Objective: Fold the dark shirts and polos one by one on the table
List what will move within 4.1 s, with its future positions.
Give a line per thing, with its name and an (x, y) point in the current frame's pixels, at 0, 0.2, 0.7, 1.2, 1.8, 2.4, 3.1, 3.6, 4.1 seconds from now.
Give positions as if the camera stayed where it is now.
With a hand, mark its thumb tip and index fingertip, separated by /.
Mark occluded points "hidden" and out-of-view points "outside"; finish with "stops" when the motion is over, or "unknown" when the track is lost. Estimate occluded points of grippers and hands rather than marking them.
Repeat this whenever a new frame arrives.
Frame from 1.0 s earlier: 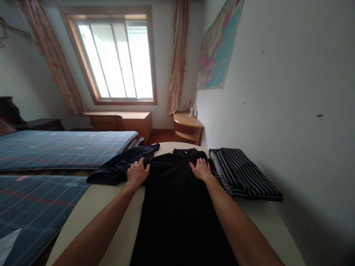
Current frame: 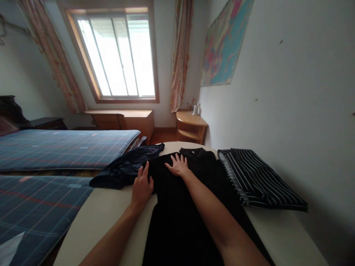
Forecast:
black polo shirt: (190, 205) (189, 204) (191, 206) (190, 208) (190, 206) (188, 203) (189, 207) (189, 215) (189, 220)
left hand: (149, 176)/(148, 162) (150, 172)/(151, 160) (164, 178)/(169, 164) (156, 191)/(167, 182) (158, 190)/(166, 187) (157, 189)/(163, 186) (159, 188)/(160, 185) (160, 187)/(160, 188) (158, 188)/(155, 190)
right hand: (165, 164)/(172, 156) (166, 162)/(172, 156) (170, 156)/(171, 161) (187, 170)/(184, 166) (177, 161)/(176, 154) (173, 155)/(168, 153) (163, 168)/(165, 163) (185, 190)/(183, 178) (184, 195)/(183, 182)

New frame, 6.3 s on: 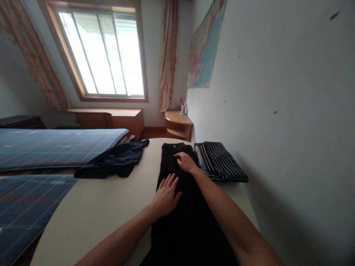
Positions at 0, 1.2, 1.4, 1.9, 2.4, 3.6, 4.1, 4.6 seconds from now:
black polo shirt: (186, 199) (177, 199) (176, 201) (177, 202) (178, 199) (179, 202) (179, 199) (178, 192)
left hand: (180, 192)/(179, 178) (136, 250)/(149, 220) (146, 265)/(162, 232) (155, 251)/(161, 256) (161, 256)/(179, 241) (163, 254)/(177, 252) (170, 240)/(182, 211) (166, 211)/(175, 199)
right hand: (178, 159)/(174, 156) (172, 168)/(174, 171) (172, 166)/(173, 168) (172, 169)/(171, 168) (175, 165)/(172, 165) (173, 164)/(173, 169) (174, 167)/(175, 162) (171, 153)/(171, 150)

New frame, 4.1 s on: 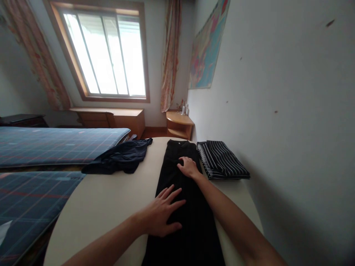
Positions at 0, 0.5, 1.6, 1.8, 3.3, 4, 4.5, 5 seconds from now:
black polo shirt: (184, 194) (183, 187) (180, 181) (180, 181) (181, 189) (177, 191) stops
left hand: (177, 231)/(187, 204) (173, 204)/(181, 193) (167, 205)/(175, 192) (167, 206)/(175, 192) (159, 186)/(164, 180) (156, 184)/(161, 179) (156, 184)/(159, 179) (156, 186)/(159, 180)
right hand: (178, 164)/(179, 160) (175, 152)/(174, 148) (167, 143)/(165, 144) (168, 144)/(165, 143) (174, 158)/(174, 154) (169, 172)/(172, 164) outside/(144, 232) (144, 251)/(145, 247)

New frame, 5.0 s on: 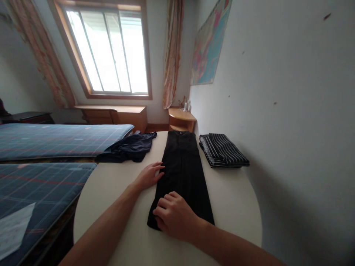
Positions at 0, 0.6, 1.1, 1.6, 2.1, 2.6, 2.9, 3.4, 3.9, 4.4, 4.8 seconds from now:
left hand: (163, 173)/(165, 167) (172, 190)/(178, 187) (179, 229)/(188, 223) (186, 221)/(187, 220) (194, 227)/(199, 223) (204, 232)/(208, 228) (213, 233)/(213, 231) (190, 212)/(197, 216) (177, 204)/(181, 208) (177, 210)/(190, 192) (178, 213)/(192, 194)
right hand: (156, 220)/(156, 218) (189, 198)/(182, 201) (193, 181)/(187, 180) (192, 180)/(186, 178) (192, 178)/(188, 177) (192, 177)/(187, 170) (191, 178)/(187, 171) (191, 178)/(187, 174) (186, 185)/(180, 184) (185, 178)/(180, 171) (178, 161)/(178, 155)

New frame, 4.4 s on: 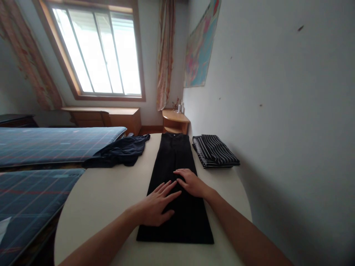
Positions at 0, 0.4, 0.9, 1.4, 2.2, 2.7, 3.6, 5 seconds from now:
left hand: (170, 214)/(183, 194) (170, 217)/(185, 197) (174, 220)/(186, 193) (176, 221)/(189, 200) (172, 196)/(176, 182) (169, 201)/(175, 185) (167, 204)/(172, 188) (145, 235)/(157, 231)
right hand: (178, 180)/(173, 173) (171, 163)/(171, 157) (173, 154)/(172, 152) (169, 164)/(172, 156) (172, 170)/(176, 161) (172, 168)/(174, 161) (175, 197)/(175, 193) (201, 241)/(187, 233)

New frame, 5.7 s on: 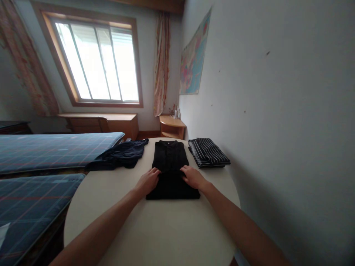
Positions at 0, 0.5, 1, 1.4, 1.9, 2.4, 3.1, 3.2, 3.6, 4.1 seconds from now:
black polo shirt: (171, 172) (170, 193) (170, 186) (170, 201) (170, 193) (170, 209) (170, 192) (170, 191) (169, 195) (170, 194)
left hand: (156, 176)/(161, 173) (152, 197)/(157, 194) (154, 173)/(157, 173) (153, 186)/(155, 186) (155, 168)/(157, 168) (152, 184)/(154, 185) (153, 154)/(156, 152) (154, 152)/(156, 150) (154, 159)/(154, 157) (164, 170)/(161, 159)
right hand: (182, 175)/(180, 173) (184, 198)/(183, 197) (182, 175)/(180, 172) (184, 188)/(182, 184) (182, 169)/(181, 167) (182, 183)/(181, 181) (184, 154)/(181, 153) (183, 152)/(181, 151) (179, 159)/(177, 157) (170, 165)/(169, 160)

